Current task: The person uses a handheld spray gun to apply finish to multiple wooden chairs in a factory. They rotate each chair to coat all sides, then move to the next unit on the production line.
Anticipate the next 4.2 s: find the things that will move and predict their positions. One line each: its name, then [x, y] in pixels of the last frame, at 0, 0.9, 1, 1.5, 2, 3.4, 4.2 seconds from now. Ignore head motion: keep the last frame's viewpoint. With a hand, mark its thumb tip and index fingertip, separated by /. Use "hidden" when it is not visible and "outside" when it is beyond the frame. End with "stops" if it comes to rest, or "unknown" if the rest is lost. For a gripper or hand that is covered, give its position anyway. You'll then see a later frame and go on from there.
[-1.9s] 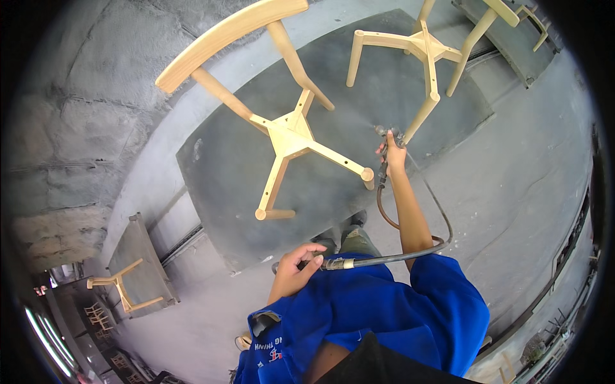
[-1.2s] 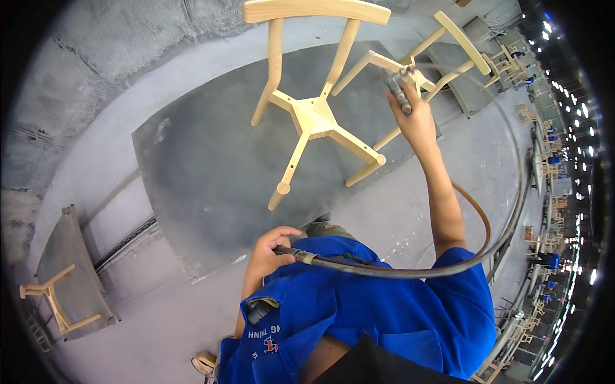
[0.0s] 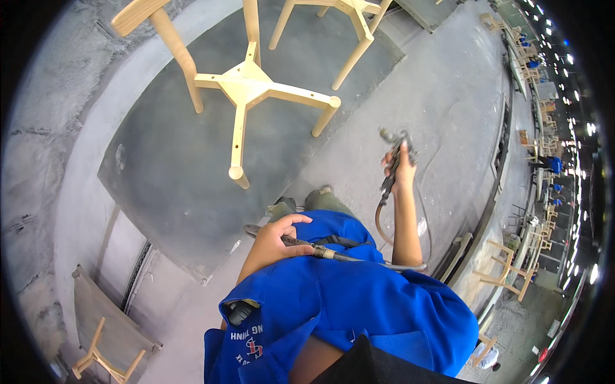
metal spray gun: [398, 152] [359, 150] [360, 156] [442, 174] [456, 148] [450, 61] [410, 3]
light wooden chair frame: [350, 4] [350, 4] [350, 4] [350, 4] [351, 1] [363, 16] [325, 18]
grey and brown spray hoses: [389, 266] [433, 189] [436, 191] [450, 223] [453, 182] [465, 95] [436, 40]
left hand: [314, 253]/[307, 221] [409, 219]/[397, 203] [412, 215]/[402, 200] [440, 172]/[437, 167] [437, 12]/[426, 2] [434, 25]/[418, 9] outside
right hand: [404, 141]/[394, 144] [361, 149]/[356, 159] [355, 154]/[353, 163] [448, 172]/[436, 173] [465, 151]/[451, 146] [453, 60]/[445, 65] [418, 1]/[405, 3]

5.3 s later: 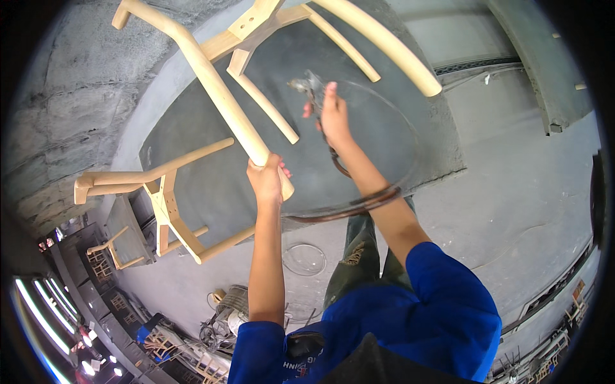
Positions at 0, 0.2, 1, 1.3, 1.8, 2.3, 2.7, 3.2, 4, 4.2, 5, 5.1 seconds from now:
metal spray gun: [313, 92] [304, 111] [335, 83] [343, 83] [325, 103] [336, 112] [349, 156] [392, 175] [23, 251] hidden [517, 279] [531, 298]
light wooden chair frame: [252, 24] [249, 31] [251, 30] [249, 34] [247, 36] [243, 43] [253, 49] [271, 59] [265, 79] [278, 75] [328, 65] [342, 77]
grey and brown spray hoses: [356, 207] [337, 194] [354, 206] [360, 203] [359, 241] [385, 277] [401, 319] [410, 356] outside [457, 382] [441, 348] [446, 364]
left hand: [278, 155]/[271, 155] [277, 153]/[269, 152] [277, 156]/[272, 155] [280, 157]/[274, 156] [277, 155]/[272, 155] [291, 170]/[285, 167] [306, 183]/[298, 179] [326, 198]/[317, 194] [335, 196]/[330, 198] [342, 200]/[333, 197] [331, 164]/[322, 161] [349, 177]/[343, 169]
right hand: [333, 81]/[309, 101] [322, 97]/[299, 115] [352, 88]/[326, 94] [347, 94]/[340, 90] [328, 130]/[332, 107] [356, 132]/[338, 120] [381, 177]/[349, 170] [454, 287]/[381, 148] unknown

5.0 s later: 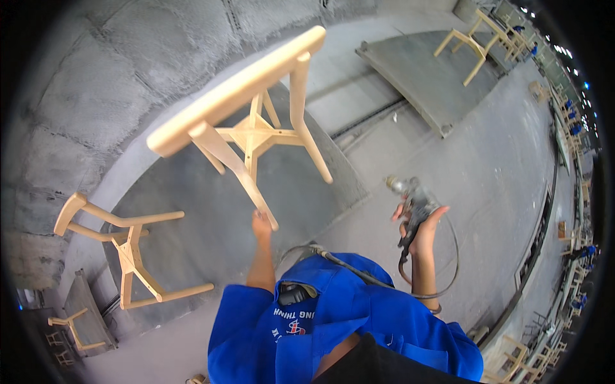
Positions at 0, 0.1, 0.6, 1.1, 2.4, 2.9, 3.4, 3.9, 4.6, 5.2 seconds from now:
metal spray gun: [414, 199] [433, 199] [380, 200] [370, 204] [341, 255] [410, 135] [395, 240] [399, 258] [418, 201] [375, 177]
light wooden chair frame: [253, 132] [261, 138] [261, 135] [261, 135] [261, 135] [261, 135] [261, 135] [277, 165] [262, 145] [262, 145]
grey and brown spray hoses: [394, 290] [407, 297] [375, 296] [380, 315] [356, 358] [365, 366] [364, 350] [408, 327] [439, 294] [388, 268]
left hand: [264, 208]/[257, 209] [278, 214]/[274, 212] [286, 321]/[289, 324] [306, 329]/[296, 325] [277, 317]/[273, 302] [269, 312]/[268, 298] [198, 192]/[186, 169] [318, 268]/[313, 251] [326, 205]/[319, 193] [320, 305]/[313, 297]
right hand: [448, 205]/[406, 197] [469, 206]/[421, 190] [401, 193]/[375, 197] [394, 197]/[363, 199] [387, 261]/[327, 246] [440, 114]/[404, 147] [421, 250]/[386, 232] [394, 261]/[389, 258] [416, 219]/[412, 203] [376, 170]/[369, 179]

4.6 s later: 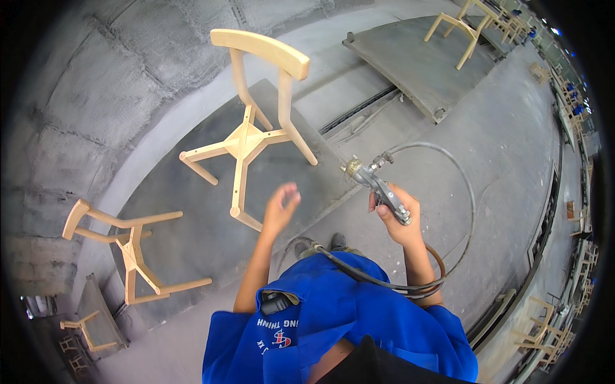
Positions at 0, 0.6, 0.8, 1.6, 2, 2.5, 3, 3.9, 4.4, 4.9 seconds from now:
metal spray gun: [377, 187] [356, 166] [360, 178] [301, 173] [338, 186] [315, 182] [310, 224] [273, 197] [339, 227] [347, 227]
light wooden chair frame: [245, 142] [245, 142] [245, 142] [245, 142] [245, 142] [245, 142] [245, 142] [245, 142] [244, 147] [232, 200]
grey and brown spray hoses: [404, 288] [369, 258] [364, 257] [336, 317] [348, 323] [368, 269] [352, 271] [304, 252] [360, 280] [373, 284]
left hand: [300, 197]/[295, 185] [300, 295]/[293, 287] [301, 301]/[291, 291] [258, 309]/[253, 300] [272, 303]/[267, 289] [308, 291]/[300, 278] [308, 285]/[301, 277] [264, 268]/[260, 263] [241, 190]/[249, 200] [263, 243]/[272, 240]
right hand: [373, 207]/[372, 190] [356, 160]/[351, 169] [361, 170]/[357, 179] [305, 186]/[307, 172] [331, 192]/[338, 193] [330, 171]/[316, 192] [322, 209]/[303, 226] [285, 188]/[270, 197] [352, 216]/[335, 227] [360, 217]/[342, 230]

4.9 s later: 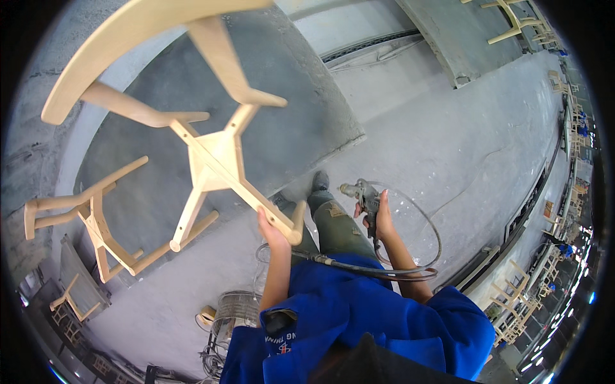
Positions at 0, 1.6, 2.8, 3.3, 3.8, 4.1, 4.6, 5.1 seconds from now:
metal spray gun: [366, 199] [313, 197] [191, 249] [254, 236] [162, 143] [188, 152] [208, 91] [284, 157]
light wooden chair frame: [216, 159] [167, 139] [94, 195] [132, 143] [153, 143] [151, 146] [149, 136] [148, 97]
grey and brown spray hoses: [389, 274] [354, 285] [272, 352] [333, 284] [265, 219] [281, 206] [315, 168] [354, 247]
left hand: [257, 210]/[267, 202] [202, 187]/[185, 180] [95, 199]/[86, 188] [125, 135]/[120, 120] [100, 101]/[107, 92] [93, 102]/[101, 95] [91, 104]/[99, 96] [137, 156]/[130, 137]
right hand: [385, 190]/[358, 198] [308, 205]/[320, 196] [209, 289]/[199, 237] [258, 254]/[265, 228] [165, 165]/[167, 138] [186, 167]/[197, 148] [206, 105]/[218, 86] [271, 166]/[286, 157]

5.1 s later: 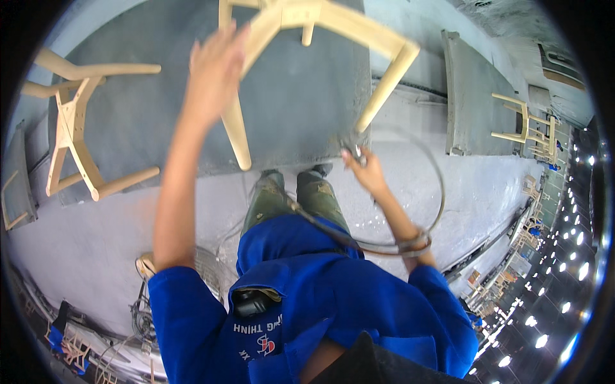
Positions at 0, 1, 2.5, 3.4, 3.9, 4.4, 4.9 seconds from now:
metal spray gun: [353, 150] [435, 129] hidden [533, 92] [493, 40] [498, 82] [410, 98]
light wooden chair frame: [296, 10] [313, 49] stops
grey and brown spray hoses: [384, 247] [424, 281] [512, 314] [477, 240] [468, 227] [441, 255] [412, 221]
left hand: [238, 54]/[248, 28] [319, 202]/[318, 185] [384, 258]/[372, 241] [408, 240]/[401, 230] [380, 241]/[374, 233] [329, 243]/[322, 231] [369, 241]/[364, 230]
right hand: [342, 152]/[349, 149] [424, 146]/[442, 127] unknown

